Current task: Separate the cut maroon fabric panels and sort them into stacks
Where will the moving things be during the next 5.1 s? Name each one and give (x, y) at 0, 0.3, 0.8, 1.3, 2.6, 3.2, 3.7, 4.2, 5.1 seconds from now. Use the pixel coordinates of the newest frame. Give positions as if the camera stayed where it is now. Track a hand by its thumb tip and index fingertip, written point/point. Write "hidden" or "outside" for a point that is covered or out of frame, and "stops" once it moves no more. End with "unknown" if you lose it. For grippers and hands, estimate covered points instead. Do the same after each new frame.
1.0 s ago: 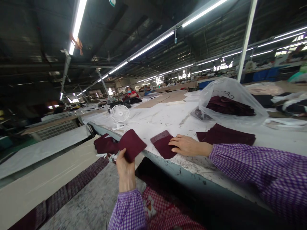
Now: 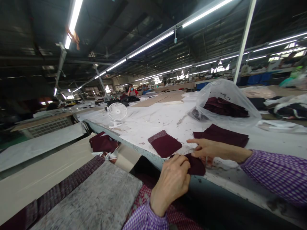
left hand: (185, 172)/(191, 172) (190, 172)/(186, 177) (182, 144)/(180, 142) (175, 135)/(178, 141) (189, 148)/(190, 147) (186, 148)/(190, 150) (178, 149)/(182, 151) (175, 150)/(177, 153) (168, 152)/(171, 154)
right hand: (188, 152)/(187, 140) (189, 153)/(181, 137) (190, 151)/(181, 136) (192, 150)/(183, 137) (195, 145)/(196, 147) (199, 147)/(195, 149) unknown

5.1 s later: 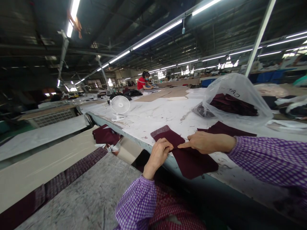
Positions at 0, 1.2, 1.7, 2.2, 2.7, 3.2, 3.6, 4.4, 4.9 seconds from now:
maroon fabric panel: (194, 162) (230, 139) (234, 134) stops
maroon fabric panel: (167, 137) (167, 137) (166, 134) (168, 136) (120, 140) (181, 143) (197, 159) stops
left hand: (171, 147)/(174, 150) (174, 145)/(174, 146) (168, 142)/(172, 143) (164, 139)/(167, 141) (123, 139)/(121, 138) (179, 151)/(184, 154) (182, 140)/(183, 137) (191, 144)/(193, 145) (190, 144)/(197, 145)
right hand: (196, 144)/(178, 147) (229, 130)/(225, 127) (214, 120)/(209, 121) (177, 137)/(180, 139) (170, 141)/(169, 139) (183, 132)/(181, 133) (195, 148)/(187, 135) (201, 140)/(199, 143) (201, 143)/(198, 145)

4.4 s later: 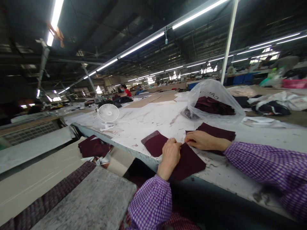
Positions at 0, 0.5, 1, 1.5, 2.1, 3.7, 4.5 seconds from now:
maroon fabric panel: (186, 162) (186, 163) (185, 162) (183, 162) (182, 162) (214, 133) (214, 133)
left hand: (180, 147)/(183, 147) (179, 147)/(186, 148) (175, 148)/(179, 149) (166, 148)/(171, 149) (162, 149)/(165, 151) (159, 146)/(162, 146) (158, 141)/(157, 146)
right hand: (189, 142)/(188, 145) (190, 145)/(187, 147) (188, 146)/(182, 148) (191, 147)/(178, 149) (184, 146)/(169, 149) (190, 124)/(189, 127) (159, 144)/(161, 141)

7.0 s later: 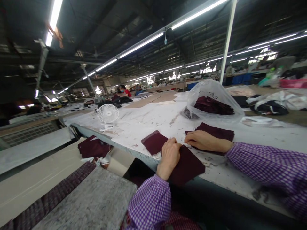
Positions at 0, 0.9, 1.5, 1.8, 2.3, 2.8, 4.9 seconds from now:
maroon fabric panel: (185, 165) (186, 166) (183, 167) (183, 167) (181, 168) (180, 169) (215, 134)
left hand: (179, 147)/(183, 148) (180, 148)/(187, 149) (169, 150)/(171, 154) (168, 151)/(170, 154) (160, 152)/(163, 152) (158, 151)/(161, 153) (149, 141)/(150, 143)
right hand: (188, 143)/(186, 146) (186, 145)/(185, 148) (190, 149)/(180, 152) (185, 148)/(172, 152) (182, 147)/(166, 153) (179, 148)/(163, 154) (159, 141)/(159, 141)

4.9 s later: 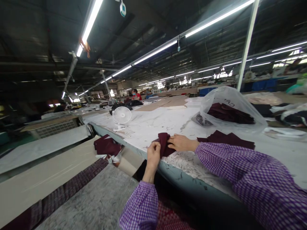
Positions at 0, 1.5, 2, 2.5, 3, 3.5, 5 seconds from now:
maroon fabric panel: (165, 144) (197, 166) (197, 167) (198, 167) (196, 166) (195, 167) (193, 165)
left hand: (160, 144)/(160, 145) (189, 150)/(193, 150) (190, 150)/(194, 151) (189, 151)/(194, 153) (179, 152)/(183, 154) (178, 153)/(181, 156) (171, 155)/(175, 157)
right hand: (169, 145)/(169, 145) (200, 147)/(195, 147) (196, 147)/(197, 150) (200, 145)/(195, 148) unknown

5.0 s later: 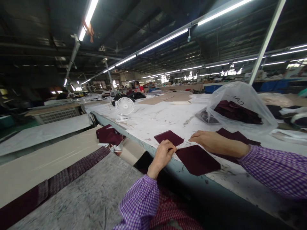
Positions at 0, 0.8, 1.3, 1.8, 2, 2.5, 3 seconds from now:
maroon fabric panel: (197, 160) (197, 161) (229, 145) (236, 139) stops
maroon fabric panel: (169, 138) (169, 138) (170, 137) (170, 137) (169, 136) (123, 136) (166, 138)
left hand: (174, 149)/(177, 151) (173, 147)/(173, 143) (171, 142)/(173, 143) (166, 140)/(169, 140) (159, 135)/(161, 137) (124, 138)/(124, 137) (150, 132)/(151, 131)
right hand: (195, 143)/(185, 145) (187, 150)/(181, 144) (216, 130)/(210, 126) (177, 143)/(175, 145) (177, 142)/(173, 139) (176, 142)/(172, 138) (187, 131)/(188, 160)

